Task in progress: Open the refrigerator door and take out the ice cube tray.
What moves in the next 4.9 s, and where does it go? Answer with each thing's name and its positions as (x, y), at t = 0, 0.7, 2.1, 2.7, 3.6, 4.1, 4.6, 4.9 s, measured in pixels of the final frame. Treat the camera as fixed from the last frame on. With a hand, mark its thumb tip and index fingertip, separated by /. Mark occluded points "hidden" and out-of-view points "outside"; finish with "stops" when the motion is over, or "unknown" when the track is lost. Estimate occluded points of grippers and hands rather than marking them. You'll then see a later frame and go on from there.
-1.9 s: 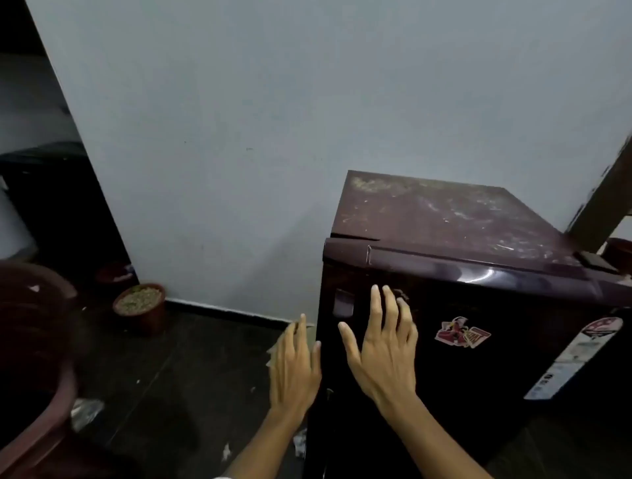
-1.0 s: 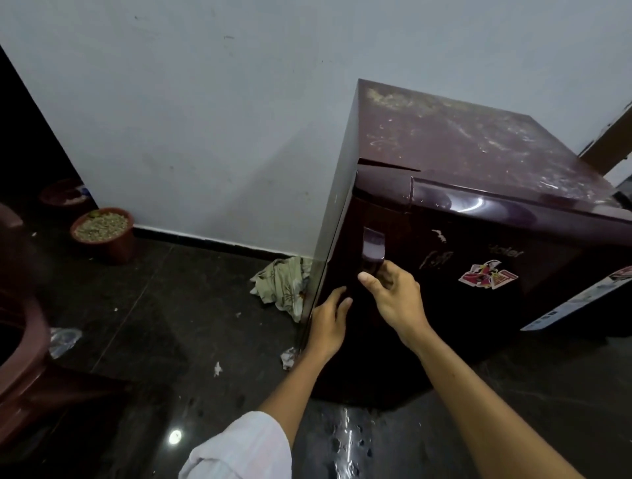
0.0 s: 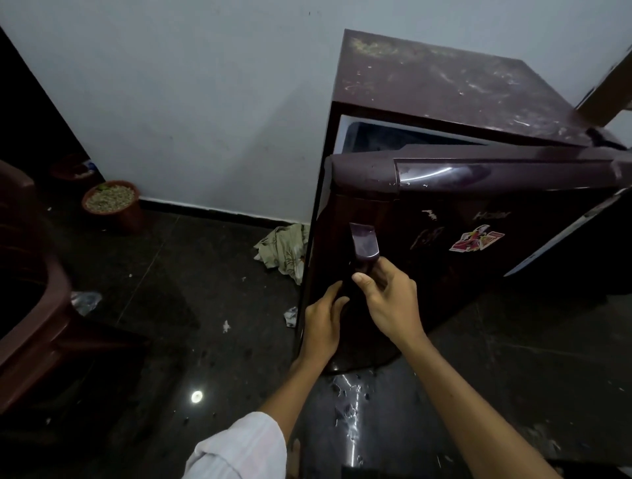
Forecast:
maroon refrigerator door: (439, 252) (450, 281) (531, 347) (539, 329) (580, 338) stops
left hand: (344, 295)/(341, 280) (439, 421)/(422, 387) outside outside outside/(603, 440) (488, 368)/(465, 322) (406, 255)/(400, 222) (401, 213)/(393, 187)
right hand: (357, 273)/(356, 261) (462, 410)/(453, 388) outside outside outside (491, 369)/(521, 338) (438, 252)/(465, 230) (430, 221)/(454, 201)

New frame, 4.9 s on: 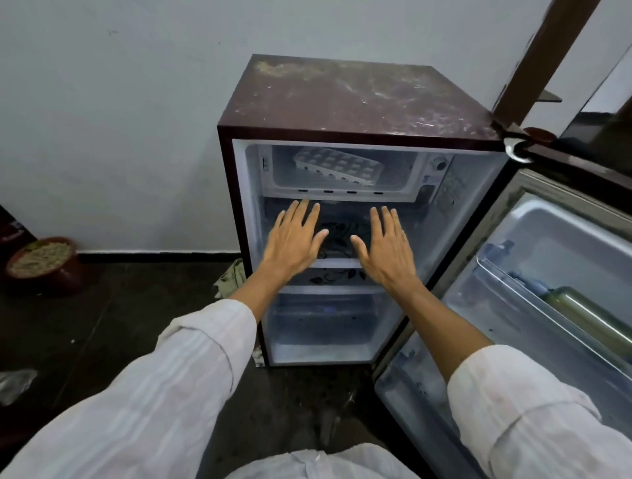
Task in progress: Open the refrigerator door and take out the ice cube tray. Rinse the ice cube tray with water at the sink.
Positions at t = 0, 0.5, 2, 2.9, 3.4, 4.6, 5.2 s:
white ice cube tray: (338, 166) (340, 166) (342, 197) (358, 304) (450, 465) hidden hidden
left hand: (324, 230)/(313, 204) (316, 173)/(306, 157) (294, 194)/(289, 187) (299, 275)/(302, 273) (384, 390)/(391, 384) outside unknown
right hand: (355, 234)/(378, 210) (365, 181)/(377, 169) (385, 211)/(389, 204) (419, 326)/(417, 325) outside unknown

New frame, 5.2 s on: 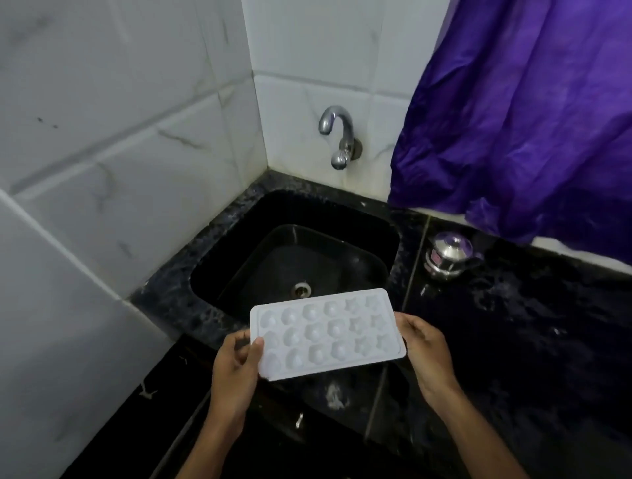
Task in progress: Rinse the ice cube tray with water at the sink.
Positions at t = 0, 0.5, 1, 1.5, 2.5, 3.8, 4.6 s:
white ice cube tray: (327, 334) (268, 212) (276, 193) (282, 193) (285, 190) (286, 189) (283, 180)
chrome tap knob: (340, 160) (340, 160) (337, 159) (336, 157) (333, 155) (315, 137) (315, 137)
left hand: (259, 337)/(260, 333) (218, 214)/(219, 210) (229, 189)/(232, 185) (237, 186)/(239, 183) (241, 183)/(243, 180) (244, 182)/(246, 179) (242, 177)/(243, 174)
right hand: (397, 314)/(386, 313) (340, 155)/(339, 165) (334, 153)/(340, 157) (333, 149)/(340, 156) (333, 152)/(340, 157) (323, 174)/(325, 179) (317, 169)/(322, 164)

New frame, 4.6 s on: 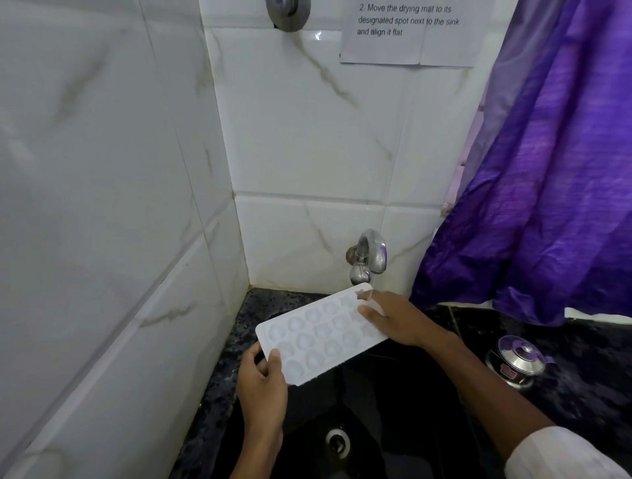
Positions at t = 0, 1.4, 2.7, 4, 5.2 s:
white ice cube tray: (324, 333) (318, 334) (314, 316) (319, 335) (349, 366)
left hand: (274, 349)/(269, 340) (270, 352)/(267, 342) (265, 339)/(262, 331) (266, 354)/(265, 345) (291, 388)/(291, 383)
right hand: (361, 306)/(357, 294) (357, 316)/(361, 306) (360, 317)/(367, 297) (368, 330)/(376, 320) (406, 364)/(405, 352)

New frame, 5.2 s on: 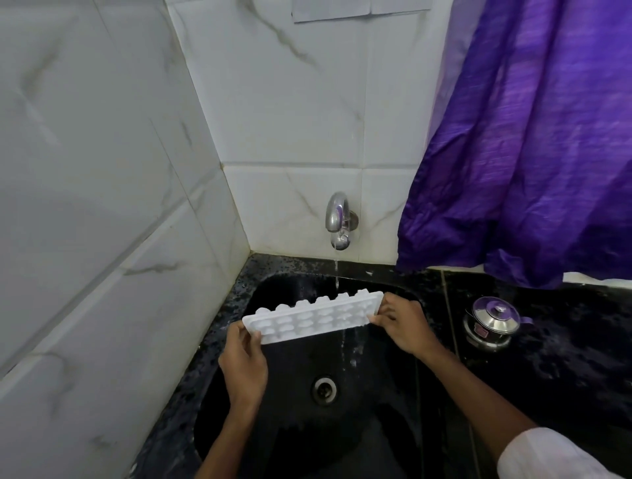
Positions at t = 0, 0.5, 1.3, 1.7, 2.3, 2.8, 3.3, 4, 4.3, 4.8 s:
white ice cube tray: (313, 317) (312, 311) (316, 305) (314, 293) (310, 297) (310, 299) (309, 292) (302, 278) stops
left hand: (257, 332)/(256, 327) (256, 333)/(257, 319) (269, 309)/(278, 304) (271, 302)/(277, 294) (264, 303)/(272, 295) (264, 306)/(273, 297) (265, 301)/(272, 291) (258, 293)/(265, 282) stops
right hand: (371, 318)/(372, 308) (372, 304)/(379, 302) (350, 289)/(347, 278) (342, 277)/(335, 269) (338, 277)/(334, 272) (340, 276)/(338, 271) (339, 269)/(335, 263) stops

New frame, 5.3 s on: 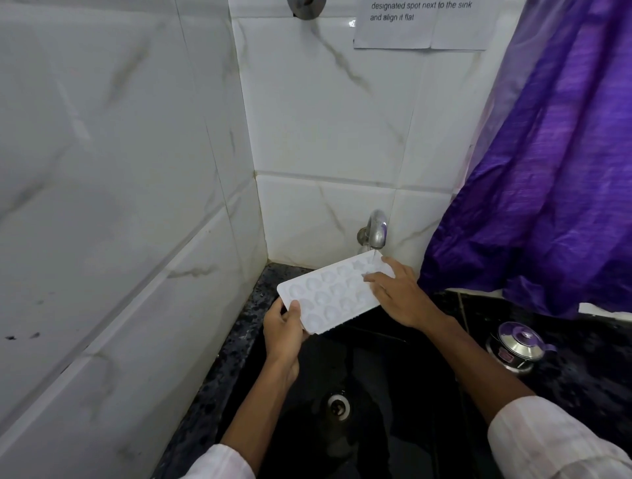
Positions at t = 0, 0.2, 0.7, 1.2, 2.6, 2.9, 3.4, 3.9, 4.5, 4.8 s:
white ice cube tray: (336, 291) (335, 290) (333, 281) (334, 286) (348, 321) (352, 317) (358, 322) (360, 326) (360, 309) (356, 304)
left hand: (294, 303)/(300, 293) (293, 301)/(299, 291) (291, 295)/(297, 286) (292, 296)/(298, 287) (297, 322)/(299, 308) (295, 321)/(299, 306) (299, 325)/(303, 321) (302, 331)/(306, 323) (310, 305)/(315, 294) (311, 304)/(317, 297)
right hand: (374, 285)/(365, 279) (381, 285)/(376, 278) (378, 286)/(368, 281) (377, 284)/(368, 285) (403, 315)/(404, 306) (406, 317)/(408, 310) (413, 325)/(416, 323) (416, 327)/(416, 321) (415, 302)/(421, 287) (384, 295)/(381, 286)

